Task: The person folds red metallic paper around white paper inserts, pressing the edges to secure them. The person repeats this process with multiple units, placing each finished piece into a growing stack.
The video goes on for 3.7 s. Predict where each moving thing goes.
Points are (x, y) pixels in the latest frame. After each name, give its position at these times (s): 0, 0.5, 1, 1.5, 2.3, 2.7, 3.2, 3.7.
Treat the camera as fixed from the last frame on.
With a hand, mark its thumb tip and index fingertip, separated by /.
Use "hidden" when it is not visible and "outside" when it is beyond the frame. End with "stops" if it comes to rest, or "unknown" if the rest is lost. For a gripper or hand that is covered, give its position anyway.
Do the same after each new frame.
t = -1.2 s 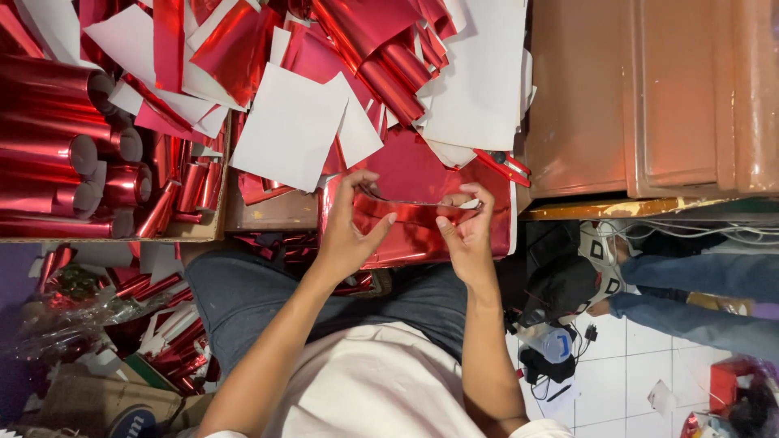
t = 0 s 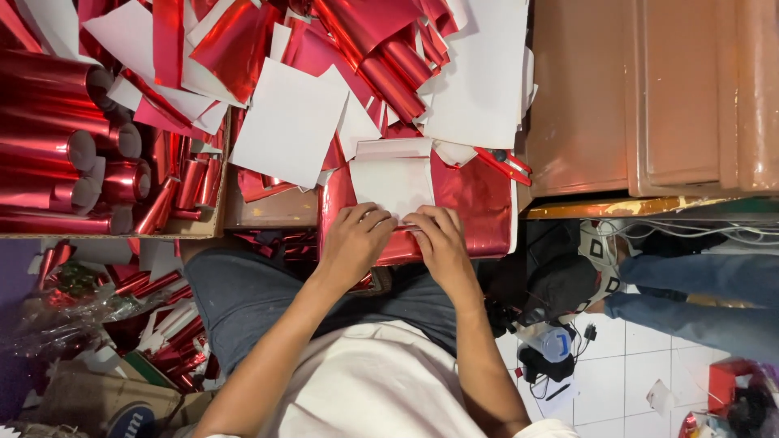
red foil sheet with white backing: (393, 185) (398, 186) (398, 185) (396, 186) (397, 186) (398, 184) (398, 187) (401, 201)
left hand: (388, 230)/(395, 226) (378, 228)/(383, 221) (377, 229)/(384, 223) (380, 225)/(388, 220) (384, 231)/(391, 226) (380, 232)/(386, 230) (383, 238)/(386, 227) (379, 242)/(379, 244)
right hand: (416, 232)/(403, 220) (414, 238)/(407, 227) (406, 227)/(406, 202) (417, 225)/(411, 213) (416, 230)/(403, 225) (413, 234)/(401, 227) (410, 241)/(408, 224) (417, 190)/(426, 148)

